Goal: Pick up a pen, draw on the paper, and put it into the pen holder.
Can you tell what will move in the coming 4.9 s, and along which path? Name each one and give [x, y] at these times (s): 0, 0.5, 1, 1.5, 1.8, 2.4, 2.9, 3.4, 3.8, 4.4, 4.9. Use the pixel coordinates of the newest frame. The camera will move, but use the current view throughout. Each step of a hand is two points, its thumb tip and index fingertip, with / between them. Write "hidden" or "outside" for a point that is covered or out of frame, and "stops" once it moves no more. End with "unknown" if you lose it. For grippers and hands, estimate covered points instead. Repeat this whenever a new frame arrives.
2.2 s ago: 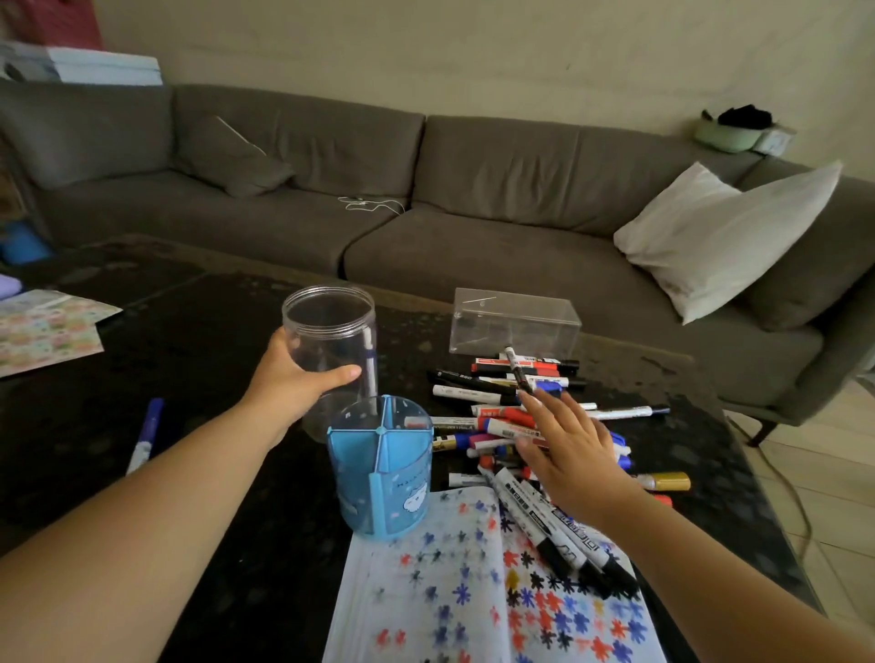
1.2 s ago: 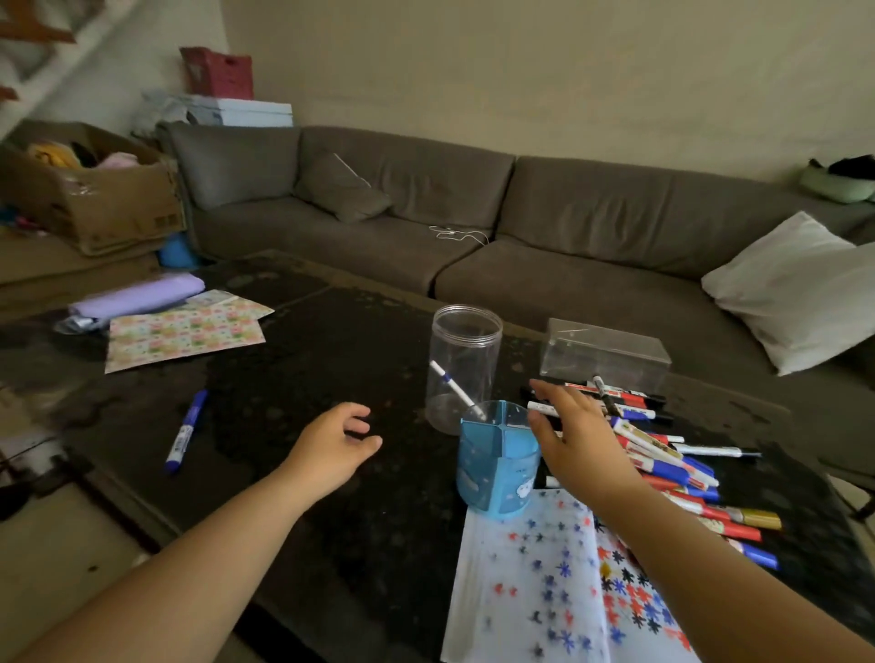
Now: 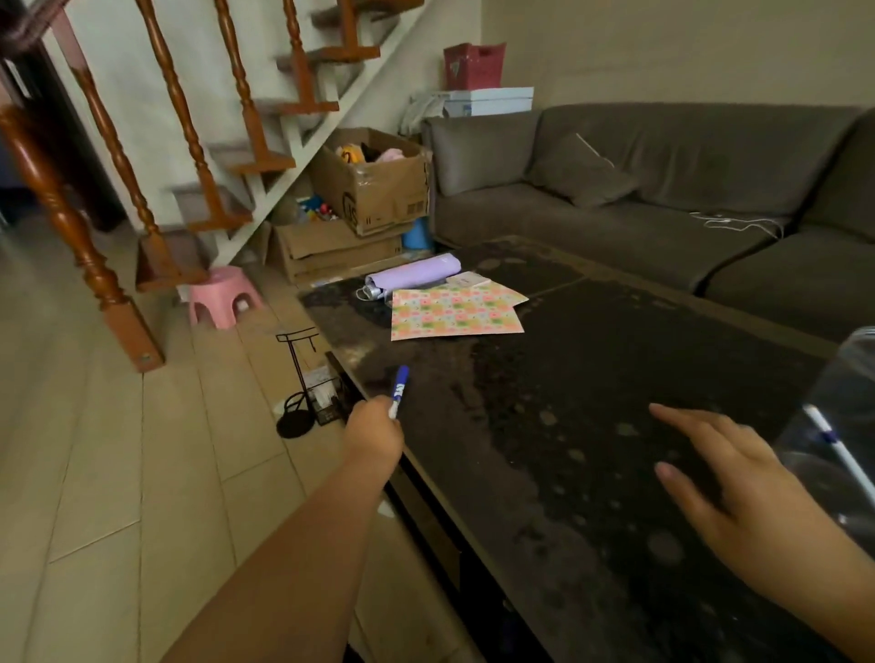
clear plastic jar: [841, 437] [841, 437] [841, 437] [863, 420] outside outside outside outside [848, 428] [846, 421] [846, 421]
thin white pen with blue band: [841, 454] [841, 454] [841, 454] outside outside outside outside outside outside outside outside
blue-capped marker: [398, 392] [630, 404] outside outside outside stops
left hand: [391, 417]/[391, 408] [628, 444]/[631, 421] outside outside/[828, 359] outside outside outside outside outside/[825, 380] outside outside
right hand: [648, 475]/[640, 397] [841, 491]/[840, 418] outside outside outside outside outside outside outside outside outside

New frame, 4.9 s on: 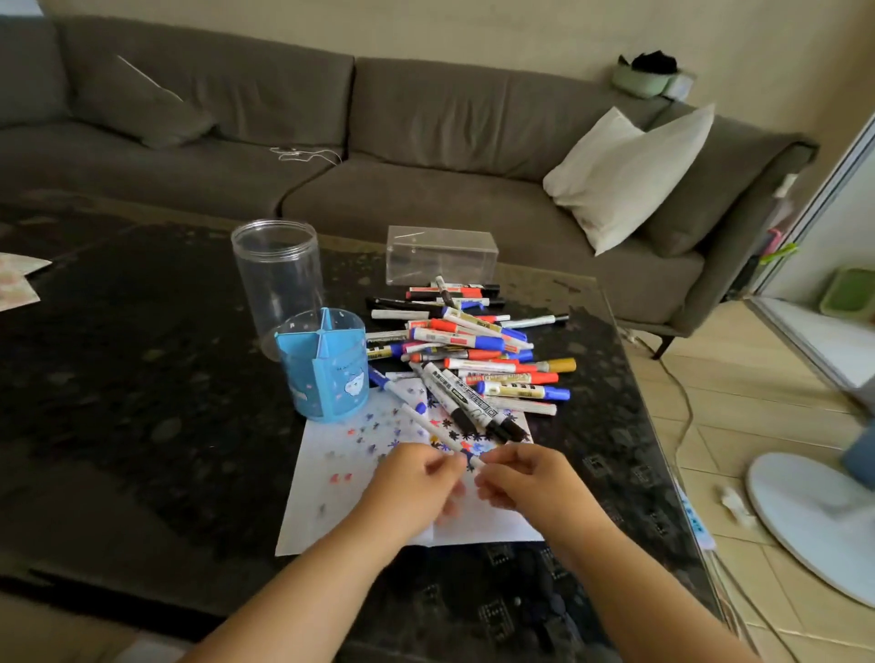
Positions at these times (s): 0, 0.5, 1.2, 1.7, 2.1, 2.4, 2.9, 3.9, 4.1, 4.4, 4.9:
thin white pen with blue band: [444, 439] [460, 461] [442, 509] [516, 527] [520, 478] [513, 486] [509, 491] [503, 496] [503, 495] [507, 494] [532, 460]
left hand: [464, 454]/[470, 481] [456, 450]/[462, 455] [454, 503]/[440, 533] [423, 473]/[422, 479] [426, 482]/[431, 483] [425, 484]/[426, 488] [423, 483]/[422, 487] [422, 487]/[416, 494] [421, 490]/[418, 495] [422, 490]/[419, 495] [446, 463]/[452, 451]
right hand: [481, 471]/[478, 469] [485, 472]/[481, 457] [455, 522]/[437, 511] [485, 475]/[479, 463] [478, 451]/[467, 476] [454, 463]/[467, 488] [447, 461]/[472, 482] [449, 477]/[468, 491] [450, 475]/[475, 499] [453, 474]/[478, 498] [497, 435]/[510, 468]

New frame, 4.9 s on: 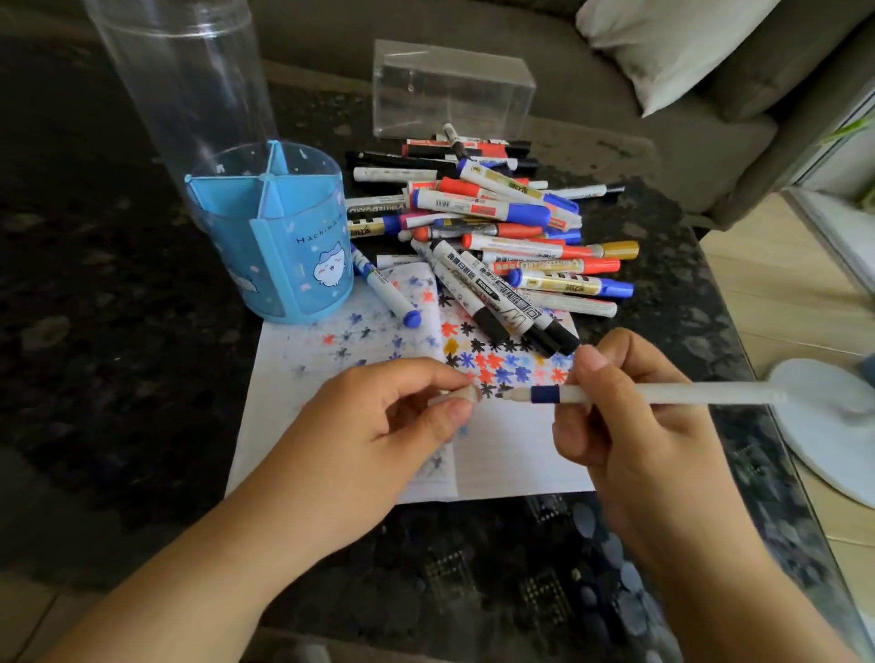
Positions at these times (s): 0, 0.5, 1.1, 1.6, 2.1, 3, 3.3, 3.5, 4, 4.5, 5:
thin white pen with blue band: [643, 394] [606, 402] [546, 366] [362, 336] [299, 106] [321, 218] stops
blue-capped marker: [387, 290] [387, 290] [387, 290] [387, 290] [387, 290] [435, 265] [516, 363] [550, 410] [600, 476] [531, 409] [600, 477]
left hand: [492, 397]/[497, 375] [504, 419]/[515, 407] [489, 374]/[495, 381] [369, 340]/[378, 363] [233, 253]/[227, 184] [358, 320]/[367, 312] [454, 301]/[469, 301] [479, 301]/[521, 294] [579, 334]/[634, 366] [497, 315]/[518, 347] [461, 341]/[463, 334]
right hand: [579, 351]/[600, 406] [533, 366]/[567, 423] [531, 346]/[499, 396] [372, 342]/[358, 323] [306, 56]/[303, 41] [455, 283]/[472, 298] [521, 385]/[522, 418] [535, 423]/[519, 456] [564, 364]/[542, 405] [506, 401]/[526, 431] [563, 406]/[529, 395]

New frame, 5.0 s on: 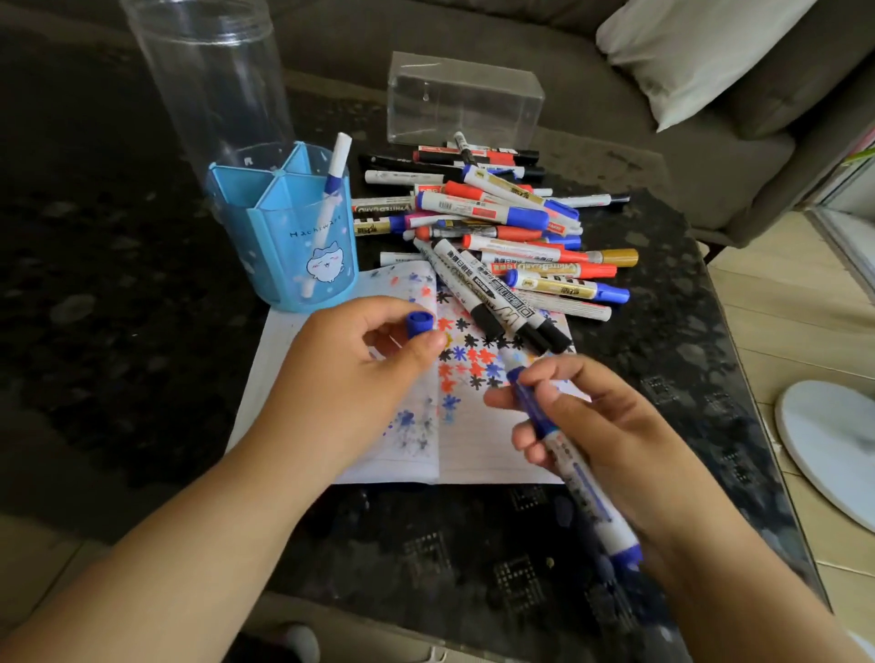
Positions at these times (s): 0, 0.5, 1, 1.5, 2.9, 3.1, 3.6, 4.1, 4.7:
blue-capped marker: [569, 461] [581, 407] [570, 415] [572, 416] [644, 377] [591, 324] hidden outside hidden
left hand: [447, 328]/[449, 322] [447, 387]/[442, 360] [447, 388]/[443, 370] [445, 386]/[441, 368] [529, 364]/[553, 368] [480, 303]/[494, 304] unknown
right hand: [538, 392]/[508, 381] [515, 368]/[489, 401] [474, 393]/[506, 421] [472, 401]/[504, 429] [614, 344]/[593, 385] [735, 313]/[671, 362] unknown

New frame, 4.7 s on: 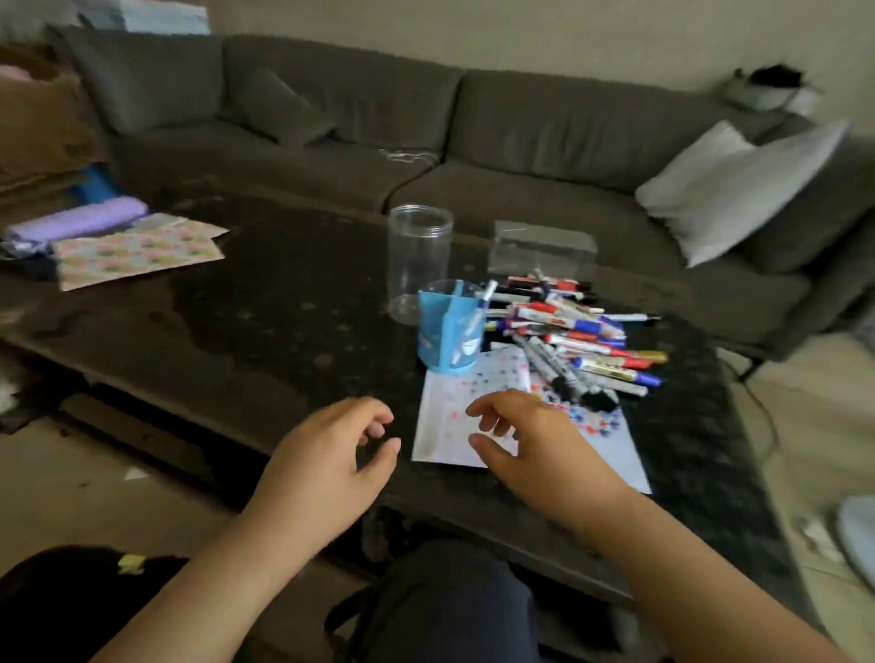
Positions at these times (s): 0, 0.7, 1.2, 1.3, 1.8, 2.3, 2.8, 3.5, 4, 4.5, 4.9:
black-capped white marker: [571, 372] [576, 378] [636, 366] [631, 378] [606, 446] [608, 429] [607, 433] [627, 425] [613, 436] stops
left hand: [397, 441]/[397, 420] [576, 378]/[573, 370] [569, 380]/[572, 372] [573, 378]/[579, 373] [587, 382]/[600, 386] [592, 383]/[605, 391] [551, 364]/[561, 371] [552, 410]/[546, 400] stops
right hand: [466, 434]/[458, 409] [594, 381]/[599, 381] [634, 357]/[644, 357] [629, 354]/[626, 357] [582, 393]/[574, 419] [585, 394]/[585, 408] [586, 402]/[583, 431] [590, 409]/[581, 426] [566, 422]/[580, 439] stops

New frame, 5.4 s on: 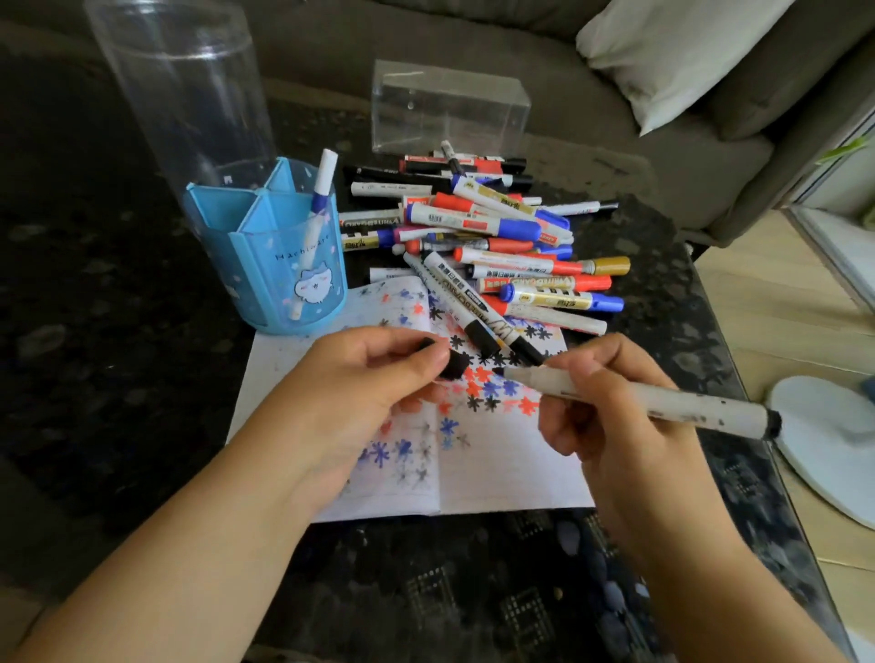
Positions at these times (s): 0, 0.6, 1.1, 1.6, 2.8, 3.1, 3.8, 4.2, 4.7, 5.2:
black-capped white marker: [640, 401] [670, 397] [678, 384] hidden hidden hidden hidden hidden hidden hidden
black-capped white marker: [483, 308] [483, 308] [483, 308] [483, 308] [483, 308] [483, 309] [607, 426] [580, 468] [565, 409] [609, 429]
left hand: [455, 354]/[458, 346] [550, 420]/[558, 439] [504, 322]/[509, 277] unknown
right hand: [557, 364]/[559, 391] [587, 365]/[637, 412] [587, 339]/[576, 358] unknown

